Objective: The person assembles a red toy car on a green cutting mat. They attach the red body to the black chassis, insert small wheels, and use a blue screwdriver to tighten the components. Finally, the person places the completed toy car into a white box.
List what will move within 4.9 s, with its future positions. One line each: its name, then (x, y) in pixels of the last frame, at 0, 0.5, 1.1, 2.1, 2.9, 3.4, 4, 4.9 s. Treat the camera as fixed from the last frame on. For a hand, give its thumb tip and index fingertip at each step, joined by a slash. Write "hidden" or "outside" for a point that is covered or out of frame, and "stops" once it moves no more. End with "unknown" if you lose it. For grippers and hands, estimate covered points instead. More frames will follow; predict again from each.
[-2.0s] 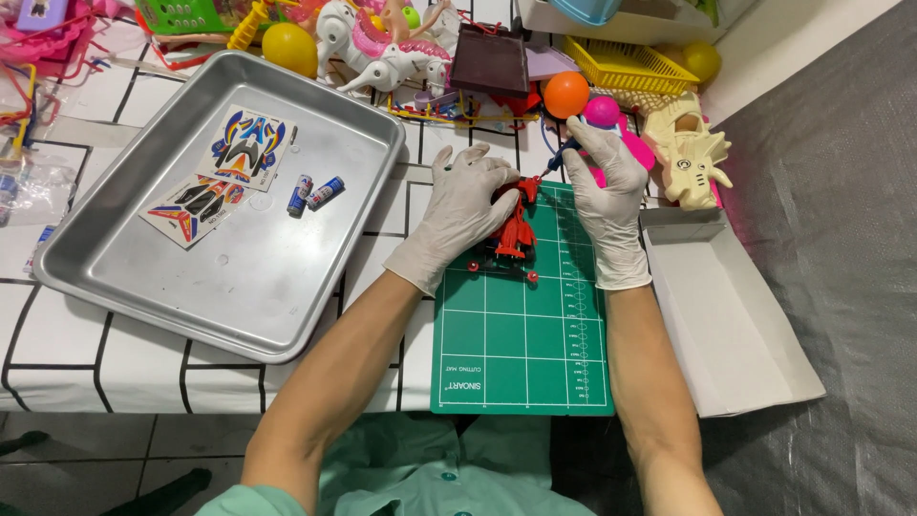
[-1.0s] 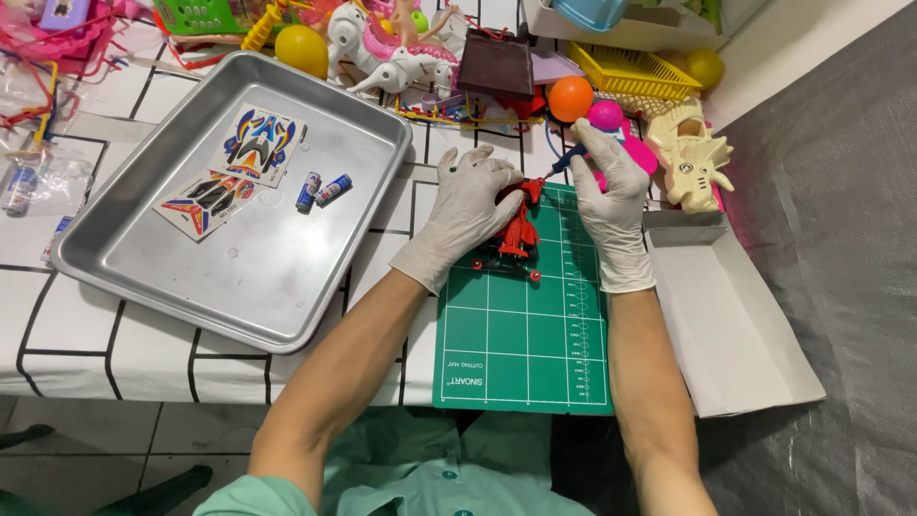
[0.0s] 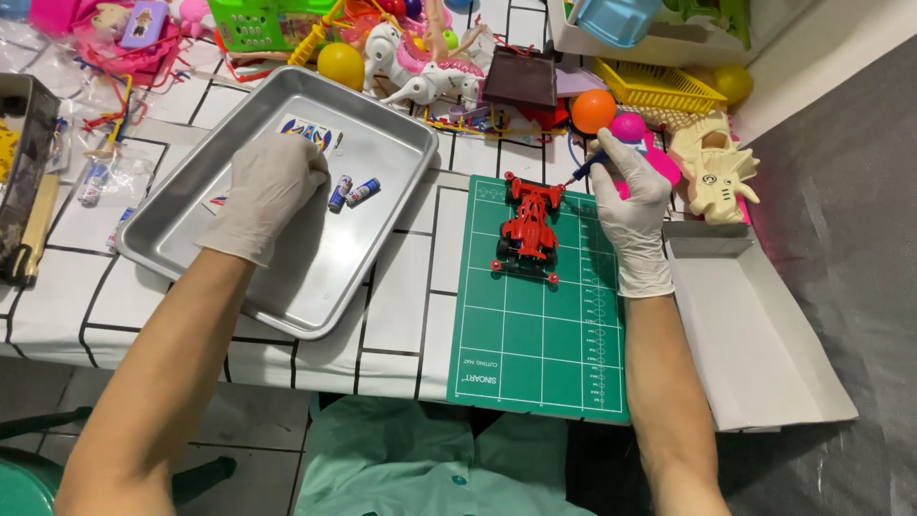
blue screwdriver: (586, 166) (608, 159) (609, 162) (607, 162) (605, 158) (547, 140) (531, 141) (526, 142)
left hand: (322, 178)/(329, 169) (416, 146)/(431, 133) (555, 177)/(559, 161) (562, 167)/(555, 149) (548, 163)/(550, 128) (500, 173)/(510, 158) (503, 184)/(516, 166) (510, 175)/(517, 170)
right hand: (595, 164)/(603, 133) (606, 157)/(629, 123) (616, 154)/(642, 131) (620, 153)/(648, 141) (612, 154)/(641, 131) (543, 142)/(571, 111) (529, 144)/(545, 115) (526, 143)/(532, 114)

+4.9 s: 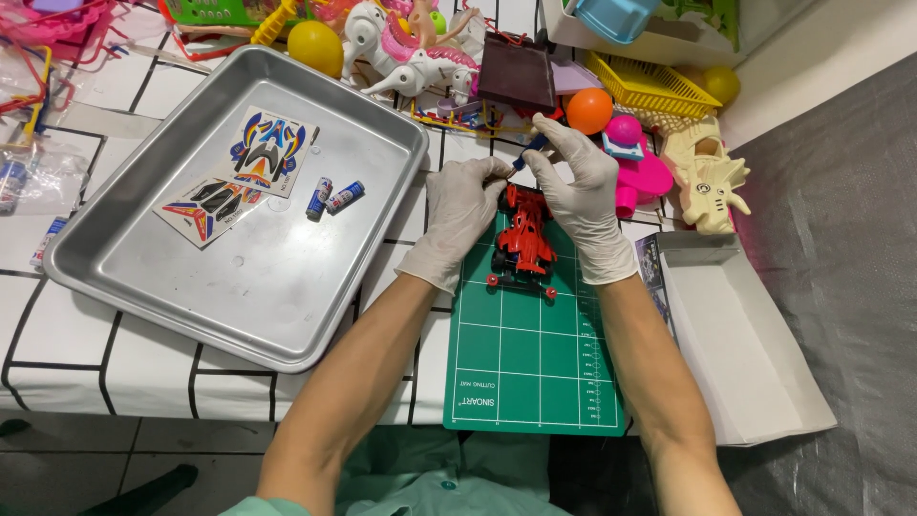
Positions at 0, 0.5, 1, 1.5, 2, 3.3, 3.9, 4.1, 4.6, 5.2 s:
blue screwdriver: (529, 151) (526, 155) (520, 159) (522, 165) (525, 164) (520, 138) (313, 258) (328, 257) stops
red toy car: (524, 239) (524, 239) (524, 239) (524, 239) (524, 239) (524, 239) (531, 239) (535, 231) (530, 252) (546, 262)
white cardboard box base: (736, 338) (736, 338) (736, 338) (736, 338) (736, 338) (736, 338) (736, 338) (736, 338) (728, 328) (764, 339)
left hand: (505, 180)/(512, 175) (503, 181)/(511, 178) (502, 182)/(511, 177) (501, 181)/(510, 177) (503, 181)/(512, 177) (487, 170)/(503, 167) (534, 210)/(483, 191) (520, 210)/(486, 193) (541, 232)/(486, 192) (552, 260)/(514, 176)
right hand: (528, 150)/(538, 120) (533, 151)/(530, 123) (523, 155)/(522, 133) (525, 157)/(527, 134) (531, 157)/(533, 133) (534, 141)/(549, 120) (331, 242)/(314, 223) (375, 260)/(371, 250) (696, 449)/(733, 384) (758, 447)/(778, 436)

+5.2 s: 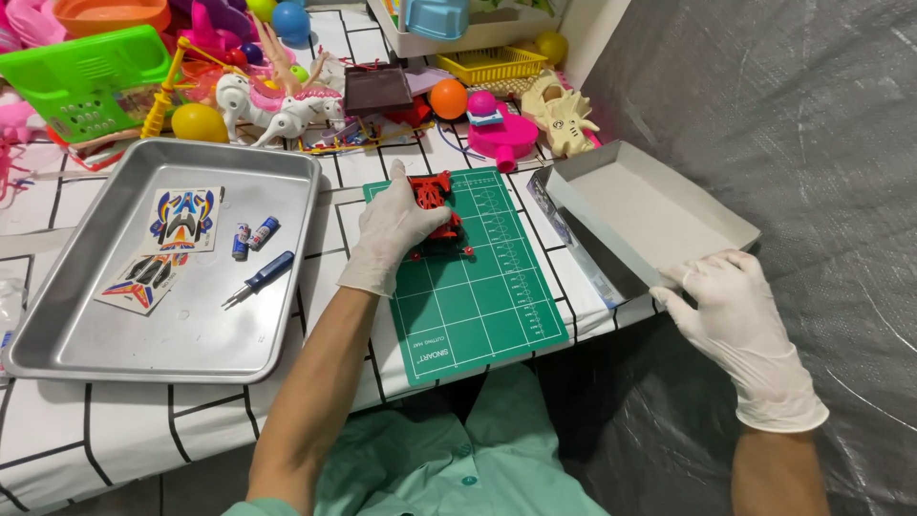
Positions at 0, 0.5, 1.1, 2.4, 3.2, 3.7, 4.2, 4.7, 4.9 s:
red toy car: (436, 212) (418, 211) (464, 220) (437, 232) (437, 232) (437, 232) (437, 232) hidden hidden
white cardboard box base: (648, 218) (542, 225) (465, 251) (452, 250) stops
box lid with blue race car print: (580, 247) (580, 247) (580, 247) (609, 224) (607, 226) (615, 221) (583, 172) (444, 215) (450, 218)
blue and orange sticker sheet: (185, 218) (185, 218) (185, 218) (186, 216) (172, 204) (460, 268) (479, 303) stops
left hand: (445, 212)/(394, 161) (412, 198)/(367, 159) (458, 210)/(414, 151) (215, 250)/(124, 219) (158, 229)/(144, 207) (433, 257)/(440, 251) (456, 264)/(440, 257) (432, 202)/(405, 194) (442, 204)/(406, 212)
right hand: (654, 291)/(662, 275) (531, 311)/(540, 296) (425, 339)/(436, 328) (610, 311)/(605, 275) (618, 303)/(616, 271) (637, 295)/(638, 266) (698, 297)/(701, 248) (545, 271)/(536, 242) (537, 268)/(534, 239)

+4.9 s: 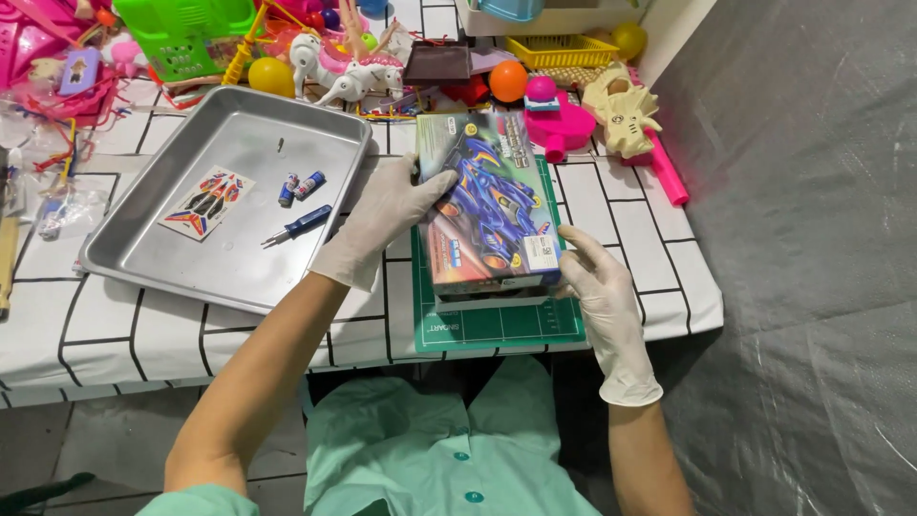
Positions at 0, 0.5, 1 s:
box lid with blue race car print: (487, 199) (492, 198) (491, 221)
left hand: (474, 179)/(441, 183) (474, 174)/(438, 186) (465, 208)/(423, 172)
right hand: (559, 257)/(564, 229) (562, 237)/(561, 223) (561, 274)/(554, 251)

